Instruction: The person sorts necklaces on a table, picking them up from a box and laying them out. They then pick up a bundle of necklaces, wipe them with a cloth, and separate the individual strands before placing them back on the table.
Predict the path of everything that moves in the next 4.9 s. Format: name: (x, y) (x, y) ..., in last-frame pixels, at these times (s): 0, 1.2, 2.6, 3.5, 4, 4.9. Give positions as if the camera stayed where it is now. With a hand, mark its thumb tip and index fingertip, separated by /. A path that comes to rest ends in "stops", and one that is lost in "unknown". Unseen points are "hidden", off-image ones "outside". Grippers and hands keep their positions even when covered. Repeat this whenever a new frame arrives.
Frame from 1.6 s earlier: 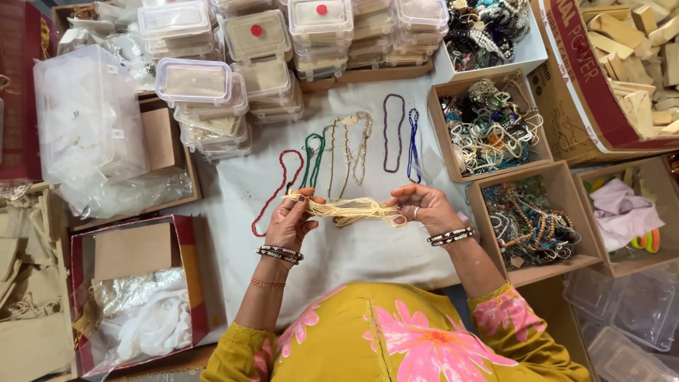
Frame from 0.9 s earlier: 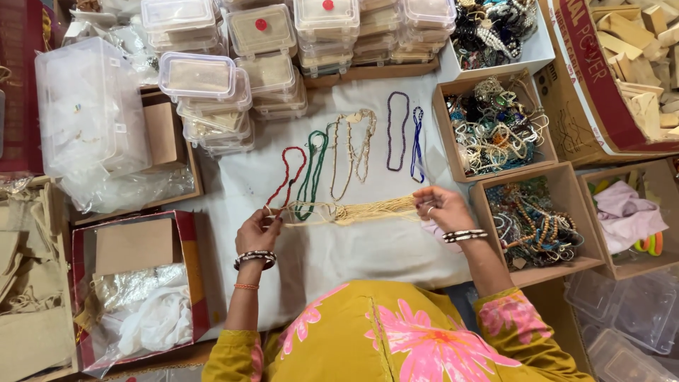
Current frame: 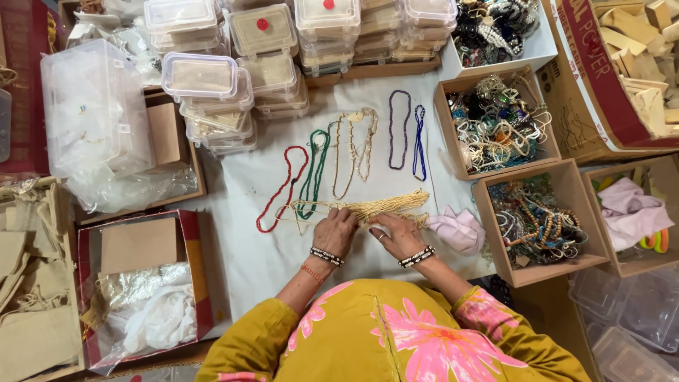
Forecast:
cream bead necklace: (355, 213) (383, 204) (389, 202) (372, 214) (379, 211) (367, 203)
left hand: (355, 225)/(353, 222) (346, 223)/(349, 235) (338, 228)/(342, 233) (377, 220)/(380, 210) (387, 218)/(381, 213) (328, 200)/(328, 204)
right hand: (372, 230)/(370, 223) (427, 185)/(420, 194) (438, 170)/(430, 175) (387, 221)/(389, 212) (386, 224)/(385, 192) (406, 206)/(400, 206)

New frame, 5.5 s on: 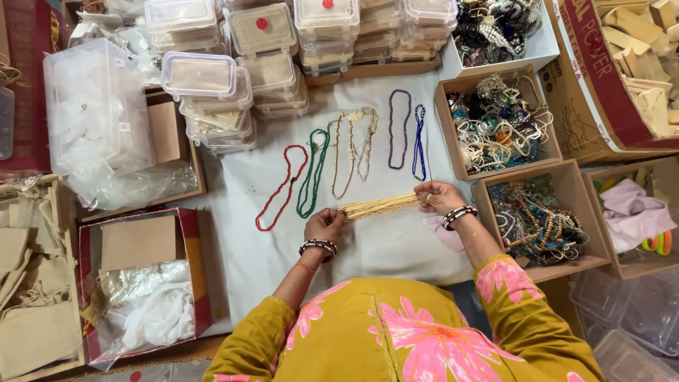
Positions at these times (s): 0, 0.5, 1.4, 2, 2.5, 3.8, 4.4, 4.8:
cream bead necklace: hidden hidden (487, 149) (498, 143) (511, 135) (370, 195) (355, 207) (352, 212)
left hand: (343, 213)/(343, 221) (339, 218)/(336, 223) (321, 219)/(323, 219) (322, 217)/(324, 218) (322, 217)/(325, 218) (345, 203)/(349, 195) (349, 204)/(357, 203) (332, 209)/(332, 203)
right hand: (419, 194)/(416, 192) (432, 194)/(430, 189) (493, 149)/(496, 138) (498, 152)/(504, 145) (542, 114)/(541, 113) (440, 187)/(433, 189) (371, 213)/(365, 208) (382, 216)/(378, 214)

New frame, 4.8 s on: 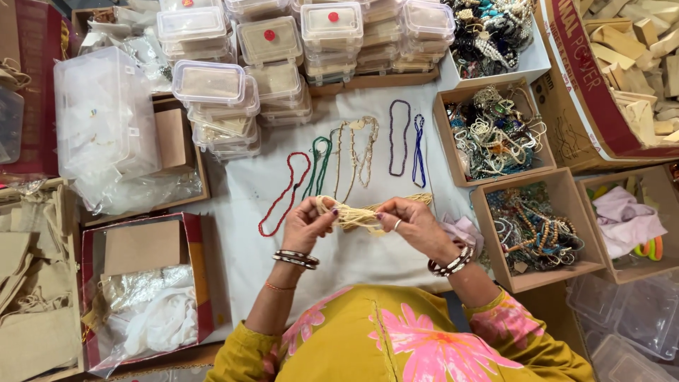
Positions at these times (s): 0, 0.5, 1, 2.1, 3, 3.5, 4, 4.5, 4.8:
cream bead necklace: (352, 215) (365, 218) (370, 228) (369, 215) (376, 223) (382, 233) (376, 219) stops
left hand: (333, 213)/(332, 206) (333, 216)/(329, 191) (367, 231)/(366, 236) (331, 224)/(335, 219) (367, 216)/(370, 203) (381, 241)/(392, 240) (368, 229)/(377, 229) (369, 231)/(372, 235) (370, 231)/(374, 228)
right hand: (382, 219)/(378, 217) (383, 221)/(375, 218) (375, 233)/(368, 211) (408, 199)/(401, 205) (392, 237)/(386, 238) (400, 221)/(393, 222) (395, 227)/(387, 209) (384, 227)/(380, 223) (383, 225)/(377, 220)

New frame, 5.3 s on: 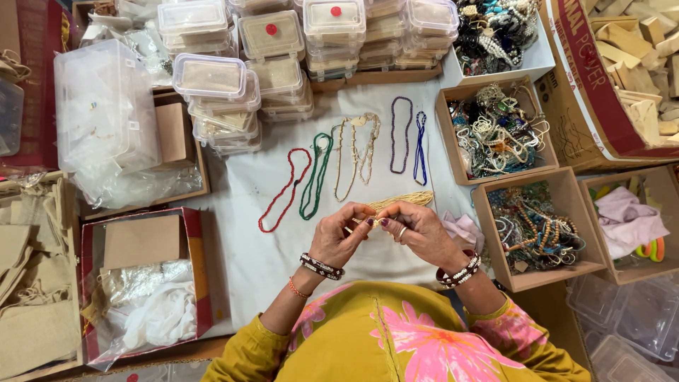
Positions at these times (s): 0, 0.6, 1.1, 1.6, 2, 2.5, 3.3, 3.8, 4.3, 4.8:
right hand: (385, 223)/(380, 220) (387, 220)/(383, 216) (384, 223)/(378, 223) (383, 234)/(380, 232) (388, 218)/(382, 221) (385, 228)/(380, 226) (376, 235)/(369, 222) (392, 215)/(388, 215) (392, 219)/(383, 220) (386, 225)/(383, 232)

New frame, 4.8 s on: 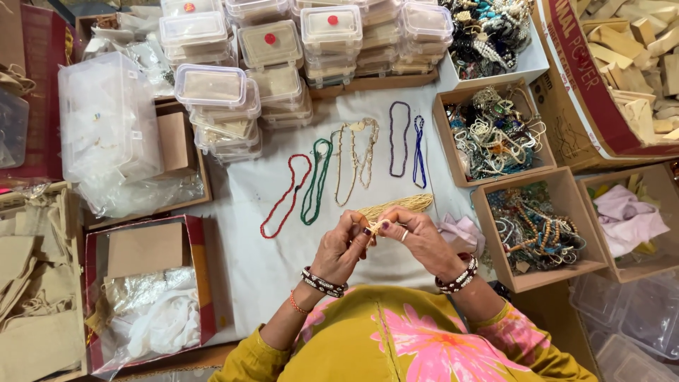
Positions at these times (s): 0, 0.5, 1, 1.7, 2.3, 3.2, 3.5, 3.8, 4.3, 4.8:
cream bead necklace: (375, 228) (373, 221) (381, 217) (404, 218) (417, 220) (388, 225) (365, 221) (333, 221) (352, 238) (371, 233)
left hand: (368, 231)/(366, 229) (359, 229)/(356, 222) (355, 230)/(356, 227) (363, 244)/(366, 238) (371, 254)/(373, 217) (346, 226)/(354, 220) (326, 216)/(334, 215) (347, 231)/(355, 230) (364, 239)/(361, 234) (368, 248)/(378, 247)
right hand: (385, 227)/(382, 235) (399, 219)/(388, 221) (407, 225)/(391, 211) (484, 201)/(451, 182) (493, 212)/(457, 189) (466, 212)/(435, 208) (415, 229)/(406, 223) (383, 239)/(381, 217) (369, 238)/(366, 230) (394, 216)/(391, 210)

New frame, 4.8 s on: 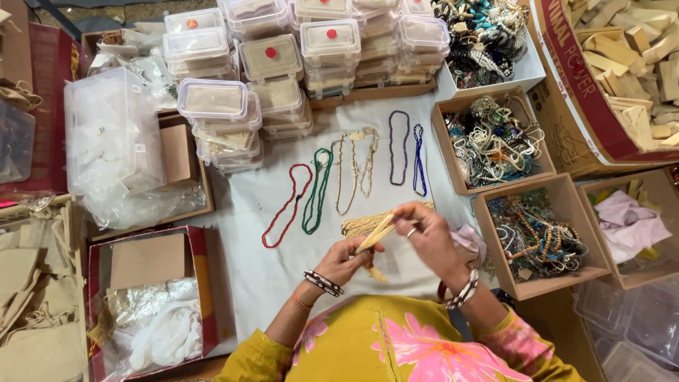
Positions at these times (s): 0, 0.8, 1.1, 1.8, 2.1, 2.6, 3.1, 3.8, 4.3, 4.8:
cream bead necklace: (375, 240) (387, 224) (391, 222) (387, 244) (380, 261) (376, 244) (360, 231) (384, 215) hidden hidden
pale pink cloth: (468, 244) (468, 244) (468, 244) (468, 244) (468, 244) (468, 244) (468, 244) (468, 244) (468, 244) (442, 222)
left hand: (371, 254)/(381, 253) (344, 251)/(347, 255) (339, 243)/(347, 251) (374, 268)/(376, 236) (378, 261)/(379, 251) (366, 243)/(368, 237) (316, 219)/(321, 222) (344, 230)/(341, 234) (347, 225)/(335, 220) (317, 248)/(313, 250)
right hand: (396, 223)/(394, 217) (439, 205)/(435, 200) (444, 201)/(440, 198) (392, 257)/(388, 246) (380, 258)/(382, 251) (368, 260)/(362, 252) (402, 242)/(398, 247) (428, 204)/(425, 203) (432, 196)/(439, 188) (437, 242)/(443, 223)

